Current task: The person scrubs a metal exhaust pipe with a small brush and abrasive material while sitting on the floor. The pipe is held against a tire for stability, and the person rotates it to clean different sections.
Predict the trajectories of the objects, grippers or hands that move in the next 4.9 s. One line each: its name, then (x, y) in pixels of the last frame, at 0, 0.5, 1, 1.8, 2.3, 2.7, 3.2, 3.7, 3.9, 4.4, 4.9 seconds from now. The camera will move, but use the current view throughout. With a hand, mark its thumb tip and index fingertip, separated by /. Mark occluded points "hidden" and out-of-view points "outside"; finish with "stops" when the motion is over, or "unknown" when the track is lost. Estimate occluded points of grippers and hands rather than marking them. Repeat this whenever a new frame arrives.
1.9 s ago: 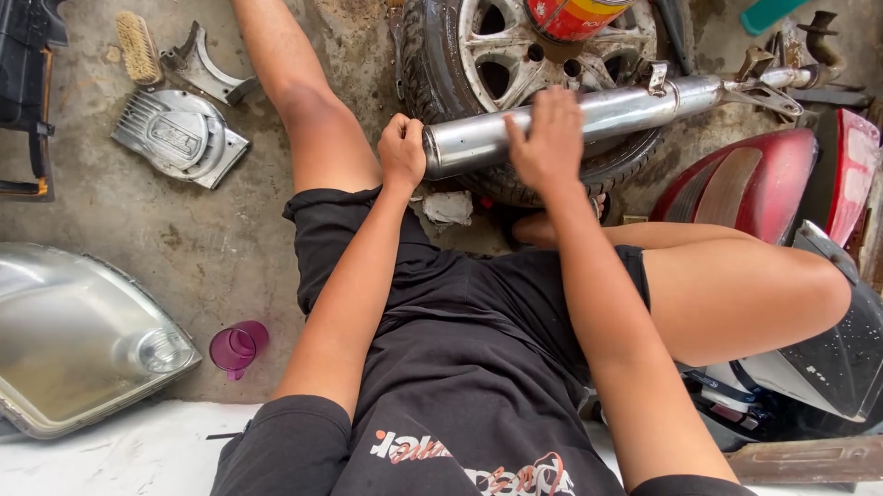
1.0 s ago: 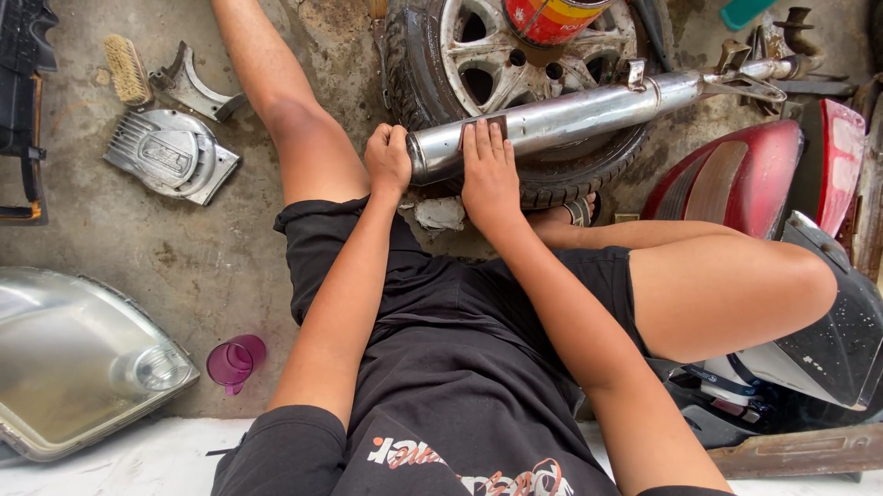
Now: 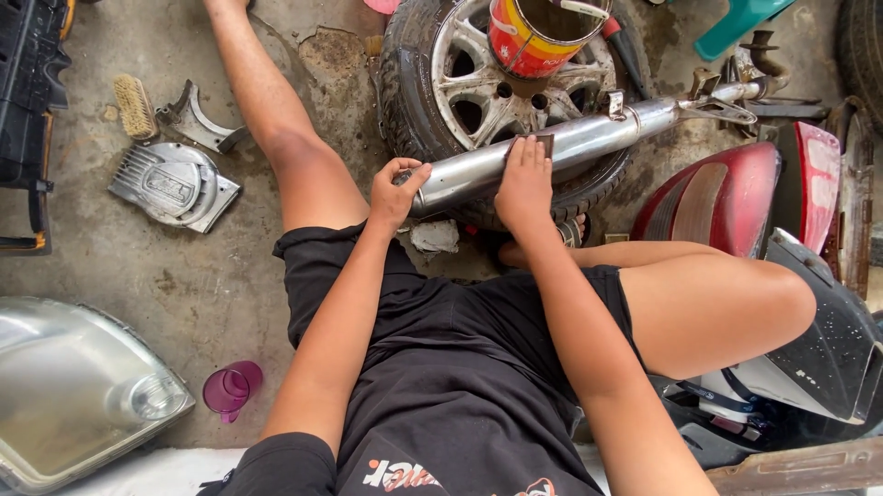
dark brown sandpaper piece: (541, 145) (542, 146) (539, 148) (530, 150) (537, 140) (522, 142) stops
right hand: (507, 193)/(521, 140) (523, 176)/(526, 145) (518, 186)/(521, 144) (508, 191)/(510, 150) (534, 165)/(525, 148) (516, 166)/(508, 145) (517, 170)/(509, 145) (515, 167)/(509, 141) (515, 168)/(509, 142) (515, 174)/(511, 146) (515, 179)/(510, 148)

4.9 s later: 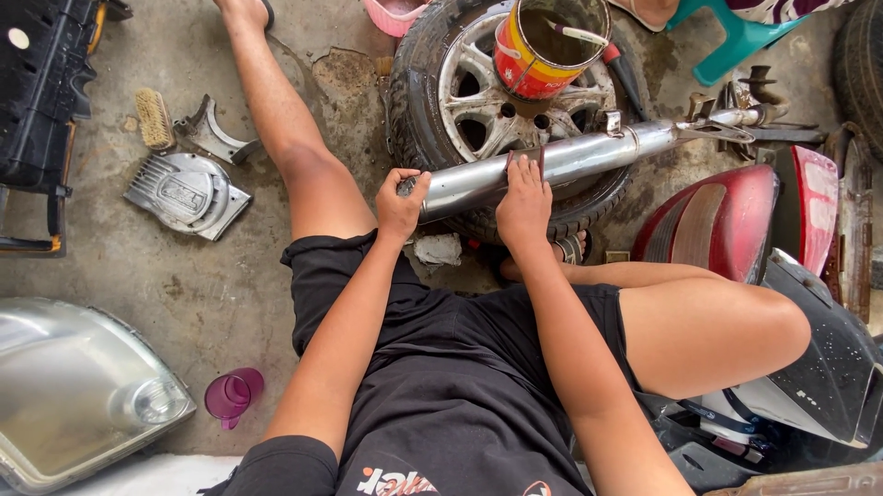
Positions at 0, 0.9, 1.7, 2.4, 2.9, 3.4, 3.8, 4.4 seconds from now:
dark brown sandpaper piece: (527, 158) (512, 162) (448, 170) (548, 148) (527, 164) (511, 142) (542, 144) (552, 151)
left hand: (425, 171)/(417, 175) (424, 171)/(417, 176) (404, 166)/(417, 174) (415, 164)/(419, 174) (415, 160)/(422, 175) (409, 159)/(425, 173) (404, 166)/(420, 165) (416, 168)/(418, 174)
right hand: (515, 194)/(511, 165) (513, 201)/(497, 170) (403, 222)/(434, 180) (489, 176)/(533, 145) (449, 191)/(515, 163) (458, 175)/(495, 144) (501, 165)/(518, 147) (506, 164)/(538, 148)

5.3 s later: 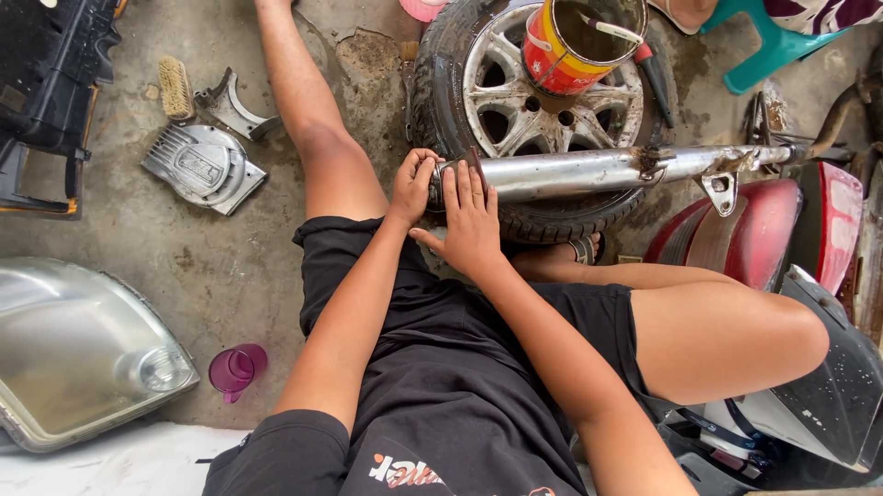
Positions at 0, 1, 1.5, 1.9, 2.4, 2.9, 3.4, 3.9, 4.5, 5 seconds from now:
left hand: (430, 157)/(440, 157) (427, 158)/(423, 137) (430, 160)/(424, 137) (431, 160)/(424, 137) (429, 158)/(421, 139) (434, 157)/(443, 160) (427, 157)/(441, 156) (430, 159)/(446, 159) (427, 159)/(442, 159) (422, 155)/(429, 144)
right hand: (413, 235)/(449, 171) (462, 212)/(447, 160) (471, 237)/(449, 170) (462, 226)/(445, 163) (438, 173)/(436, 170) (445, 171)/(439, 169) (443, 164)/(440, 155) (445, 178)/(440, 169) (439, 161)/(438, 158) (440, 163)/(436, 163)

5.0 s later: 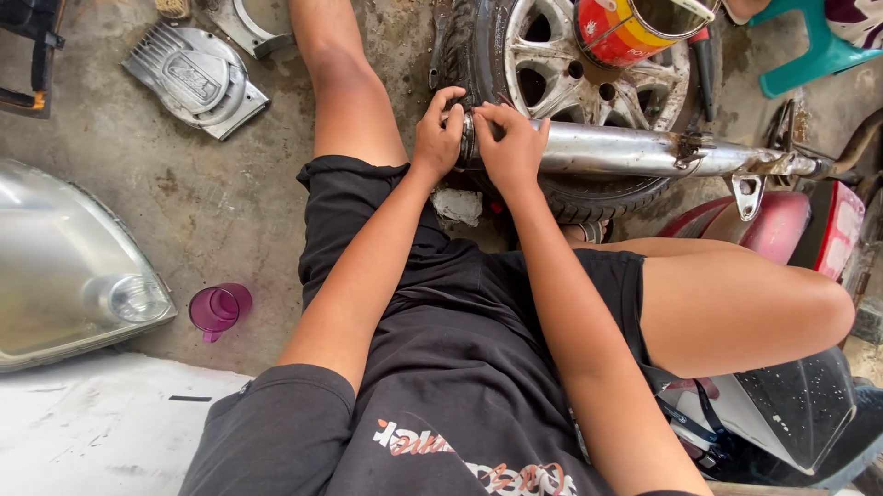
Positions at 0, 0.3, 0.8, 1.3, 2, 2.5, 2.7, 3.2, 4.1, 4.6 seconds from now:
dark brown sandpaper piece: hidden hidden hidden hidden (500, 102) (507, 102) (511, 105) (508, 103) (508, 115) (508, 118)
left hand: (458, 105)/(465, 94) (458, 106)/(458, 86) (455, 107)/(453, 81) (454, 105)/(452, 80) (452, 105)/(450, 81) (449, 105)/(447, 84) (448, 105)/(441, 81) (447, 108)/(441, 84) (448, 109)/(446, 79) (449, 108)/(450, 83)
right hand: (476, 117)/(472, 117) (476, 114)/(472, 119) (473, 122)/(470, 127) (474, 138)/(472, 134) (480, 118)/(472, 113) (457, 141)/(474, 108) (442, 158)/(474, 108) (442, 131)/(470, 104) (434, 166)/(476, 121) (431, 173)/(477, 127)

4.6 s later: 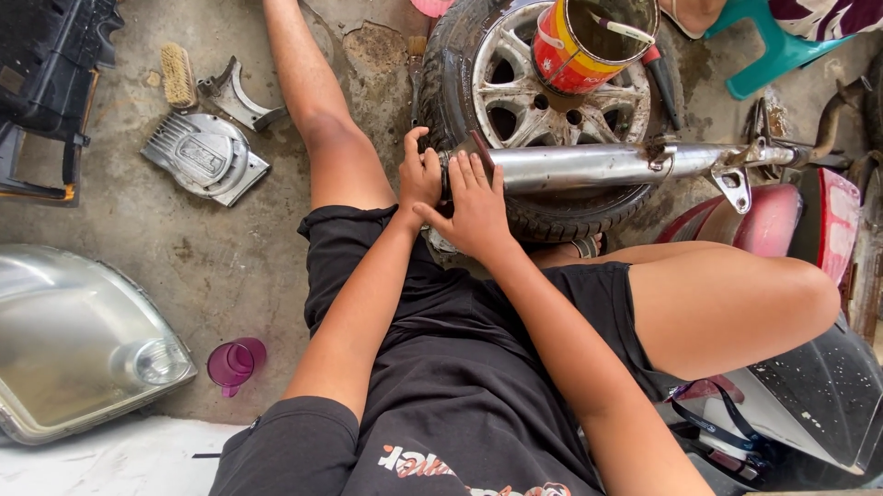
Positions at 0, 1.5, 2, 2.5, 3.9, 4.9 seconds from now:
right hand: (415, 208)/(453, 162) (423, 192)/(450, 160) (419, 192)/(449, 160) (413, 185)/(449, 149) (417, 176)/(450, 142) (415, 188)/(451, 151)

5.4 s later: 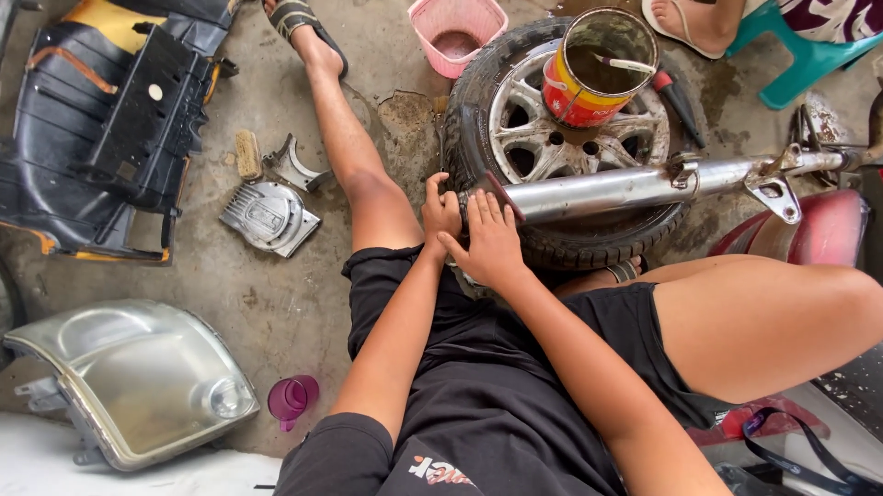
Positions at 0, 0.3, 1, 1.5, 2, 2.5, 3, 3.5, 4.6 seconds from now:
chrome exhaust pipe: (648, 186) (646, 185) (640, 181) (637, 175) (632, 191) (638, 183) (626, 177) (600, 143) (638, 143)
dark brown sandpaper piece: (497, 193) (496, 180) (487, 193) (487, 193) (500, 175) (514, 155) (495, 152) (488, 143) hidden
left hand: (448, 193)/(447, 176) (448, 190)/(448, 176) (449, 184)/(439, 174) (453, 173)/(442, 169) (465, 196)/(467, 213) (460, 169)/(466, 167) (448, 158)/(457, 164) (449, 152)/(456, 156) (452, 154)/(460, 157)
right hand: (438, 235)/(471, 201) (439, 214)/(466, 187) (443, 244)/(469, 203) (444, 240)/(469, 199) (455, 182)/(463, 203) (508, 192)/(496, 167) (489, 209)/(480, 163) (456, 206)/(468, 155) (488, 220)/(471, 156)

